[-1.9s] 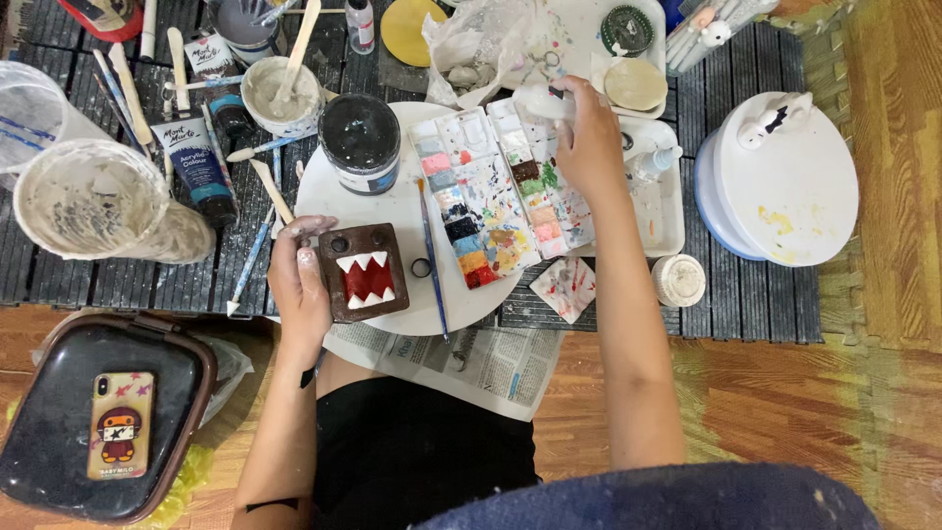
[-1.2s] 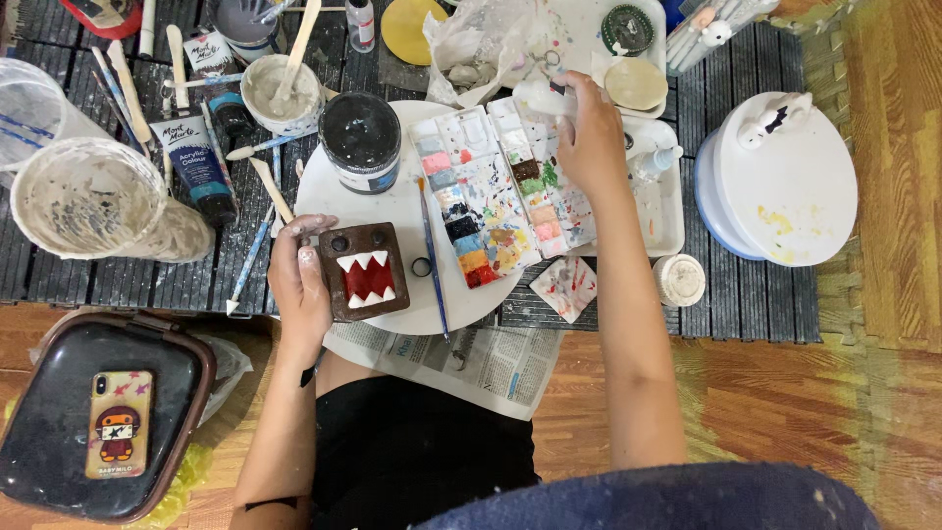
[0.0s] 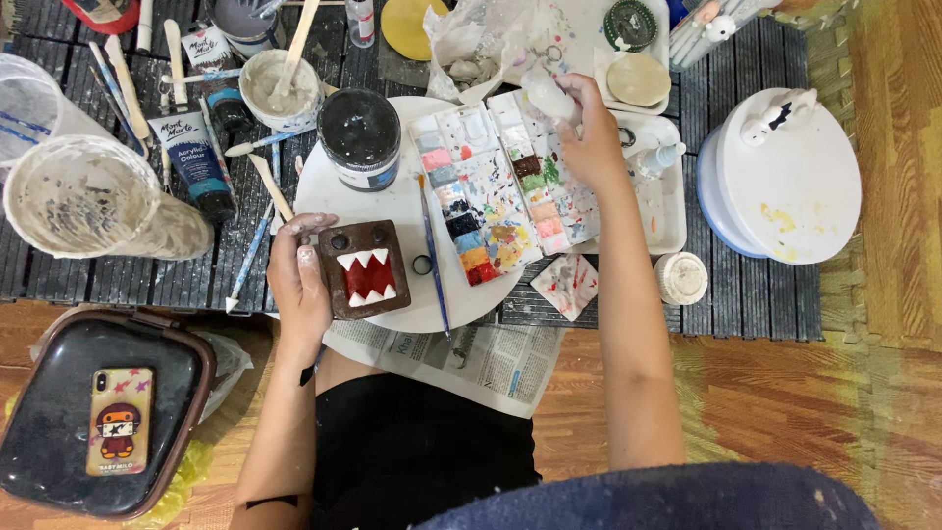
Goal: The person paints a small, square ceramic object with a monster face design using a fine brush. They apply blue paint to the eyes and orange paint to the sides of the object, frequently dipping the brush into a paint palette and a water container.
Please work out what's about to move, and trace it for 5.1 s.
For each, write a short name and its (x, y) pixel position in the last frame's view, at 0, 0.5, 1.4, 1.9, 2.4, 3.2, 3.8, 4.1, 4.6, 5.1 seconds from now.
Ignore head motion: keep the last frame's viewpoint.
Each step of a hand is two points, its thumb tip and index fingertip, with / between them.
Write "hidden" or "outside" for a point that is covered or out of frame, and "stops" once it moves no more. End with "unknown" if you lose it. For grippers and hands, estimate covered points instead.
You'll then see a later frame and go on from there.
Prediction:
small clear plastic bottle: (549, 96) (550, 96) (435, 235) (405, 294) (257, 271) (268, 272) stops
small black bottle cap: (421, 264) (421, 264) (421, 264) (421, 264) (421, 264) (421, 264) hidden hidden hidden (224, 296)
blue-handled paintbrush: (434, 253) (434, 253) (434, 253) (434, 253) (434, 253) (564, 225) (570, 123) (580, 122) (586, 127) (586, 139)
left hand: (306, 241)/(320, 221) (307, 242)/(322, 221) (379, 319)/(314, 249) (418, 321)/(400, 275) (284, 279)/(241, 257) (297, 287)/(241, 257) (442, 313)/(426, 274) (414, 290)/(413, 269) (425, 285)/(423, 266) (236, 293)/(210, 281)
right hand: (558, 125)/(565, 82) (559, 126)/(565, 83) (450, 256)/(445, 220) (415, 315)/(421, 274) (467, 331)/(438, 321) (600, 242)/(615, 239) (603, 121)/(619, 118) (614, 117)/(627, 123) (619, 121)/(632, 124) (611, 141)/(626, 140)

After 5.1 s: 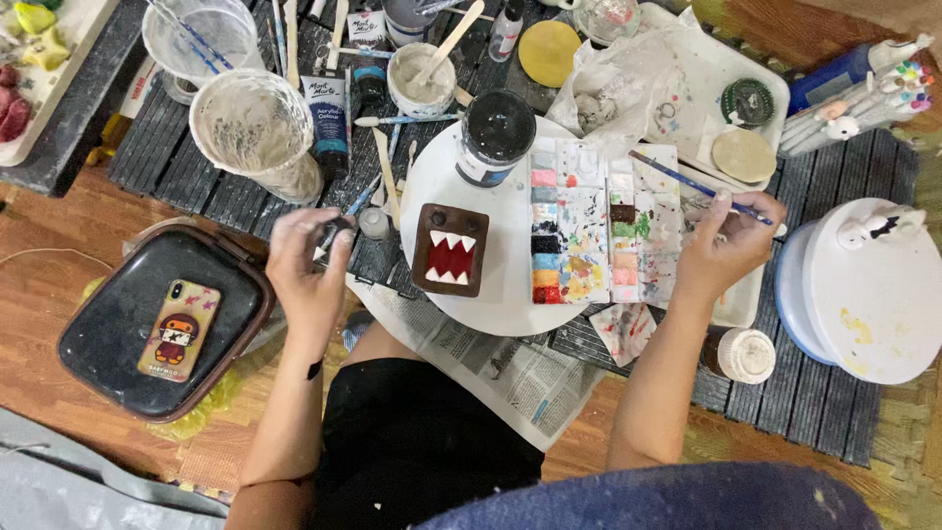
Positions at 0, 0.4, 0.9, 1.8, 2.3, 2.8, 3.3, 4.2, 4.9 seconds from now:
small black bottle cap: (330, 236) (356, 218) (372, 215) (374, 215) (372, 213) (371, 211) (365, 212) (356, 212) (356, 215)
blue-handled paintbrush: (701, 187) (694, 223) (550, 255) (530, 259) (570, 263) (569, 274) (576, 270) (704, 189) (686, 193)
left hand: (347, 234)/(332, 217) (363, 224)/(346, 214) (383, 227)/(363, 214) (376, 227)/(365, 206) (373, 225)/(368, 199) (369, 223)/(367, 204) (369, 221)/(363, 199) (354, 222)/(359, 196) (356, 222)/(350, 201)
right hand: (722, 195)/(738, 199) (742, 245)/(756, 252) (594, 273)/(611, 270) (568, 285)/(587, 285) (609, 291)/(628, 291) (600, 305)/(621, 303) (605, 302)/(622, 300) (721, 216)/(715, 210) (712, 215)/(708, 207)

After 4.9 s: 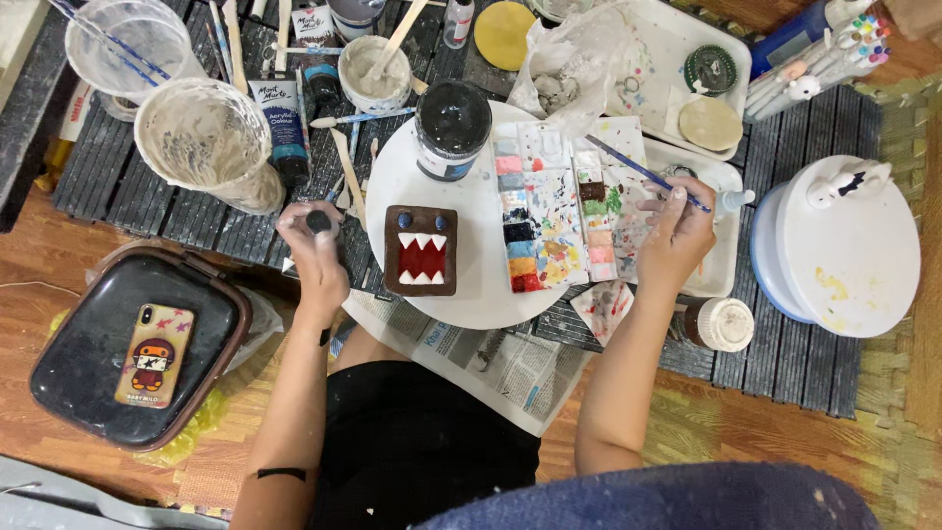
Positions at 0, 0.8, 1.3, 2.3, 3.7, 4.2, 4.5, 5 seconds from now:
small clear plastic bottle: (324, 228) (334, 237) (325, 236) (327, 237) (325, 262) (360, 270) (406, 281) (406, 325)
small black bottle cap: (318, 222) (326, 232) (319, 230) (321, 231) (320, 246) (362, 266) (427, 276) (440, 316)
blue-handled paintbrush: (645, 172) (643, 171) (643, 174) (647, 238) (529, 266) (535, 232) (456, 191) (469, 229)
left hand: (319, 230)/(311, 208) (315, 239)/(337, 219) (325, 236)/(328, 217) (348, 231)/(318, 211) (350, 256)/(304, 233) (389, 280)/(357, 258) (423, 292)/(380, 259) (432, 343)/(407, 302)
right hand: (679, 190)/(674, 181) (677, 190)/(672, 180) (670, 191)/(669, 184) (698, 261)/(676, 249) (590, 280)/(585, 274) (597, 309)/(573, 288) (432, 287)/(482, 269) (428, 331)/(492, 307)

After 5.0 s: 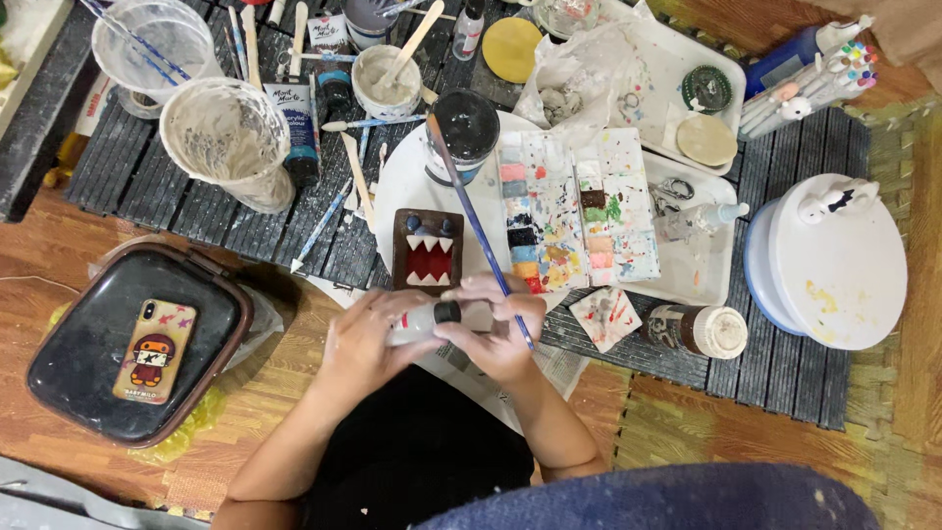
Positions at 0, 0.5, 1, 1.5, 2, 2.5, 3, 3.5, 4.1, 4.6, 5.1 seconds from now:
small clear plastic bottle: (414, 321) (422, 315) (417, 309) (413, 305) (420, 306) (417, 311) (418, 315) (320, 231) (339, 220) (343, 229) (343, 229)
small black bottle cap: (447, 312) (451, 308) (447, 297) (442, 295) (449, 295) (439, 305) (437, 313) (319, 221) (335, 214) (339, 223) (339, 223)
blue-handled paintbrush: (477, 228) (487, 227) (472, 230) (473, 217) (462, 237) (465, 244) (461, 249) (540, 234) (511, 282) (532, 281) (535, 279)
left hand: (438, 340)/(416, 298) (450, 341)/(435, 293) (447, 331)/(428, 285) (443, 328)/(424, 284) (448, 322)/(429, 283) (432, 323)/(417, 301) (431, 320)/(416, 312) (341, 232)/(312, 222) (347, 219)/(344, 207) (344, 263)/(314, 238) (427, 311)/(379, 217)
right hand: (435, 327)/(499, 304) (449, 319)/(504, 299) (463, 303)/(498, 296) (450, 305)/(494, 289) (445, 302)/(489, 287) (437, 318)/(484, 301) (426, 329)/(482, 314) (577, 337)/(547, 296) (553, 310)/(537, 297) (567, 293)/(549, 287) (572, 296)/(553, 288)

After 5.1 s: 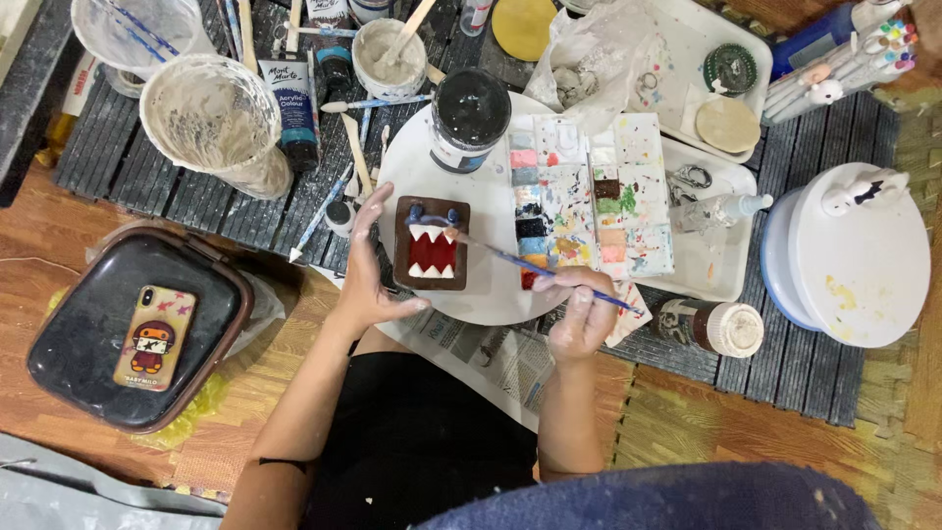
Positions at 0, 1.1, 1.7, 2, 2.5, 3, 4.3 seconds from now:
blue-handled paintbrush: (542, 271) (516, 286) (515, 285) (526, 285) (533, 283) (536, 314) (536, 314)
left hand: (429, 302)/(380, 204) (434, 284)/(391, 202) stops
right hand: (580, 290)/(560, 281) (542, 307)/(528, 295) (545, 311)/(530, 297) (559, 316)/(544, 297) (570, 314)/(554, 297) (566, 335)/(548, 313) (601, 343)/(555, 324)

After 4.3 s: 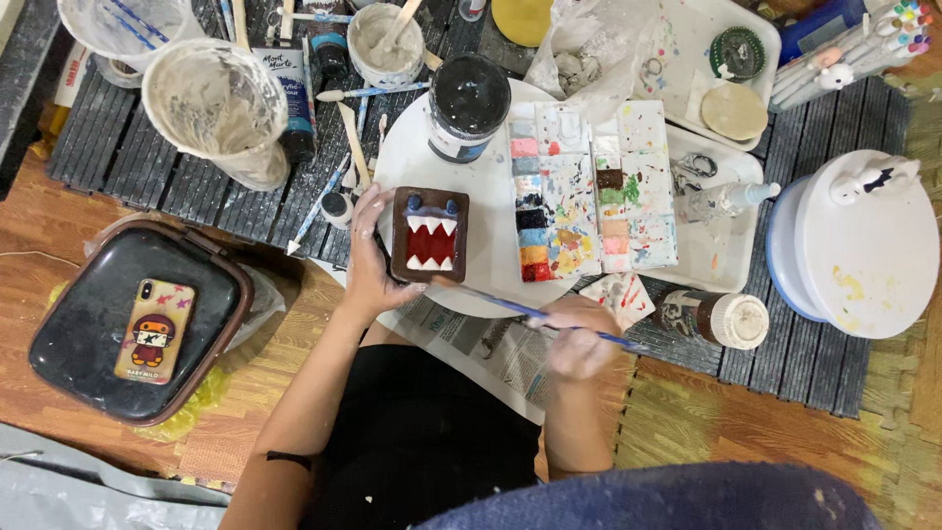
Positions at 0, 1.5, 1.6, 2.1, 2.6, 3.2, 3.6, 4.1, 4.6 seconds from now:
blue-handled paintbrush: (534, 312) (689, 181) (666, 225) (476, 284) (471, 286) (495, 320) (520, 314) (535, 314) (558, 329)
right hand: (600, 341)/(554, 322) (726, 194)/(714, 192) (687, 225)/(672, 219) (487, 288)/(486, 287) (489, 300)/(484, 295) (507, 320)/(498, 317) (541, 310)/(533, 305) (572, 322)/(553, 311) (581, 332)/(567, 319)

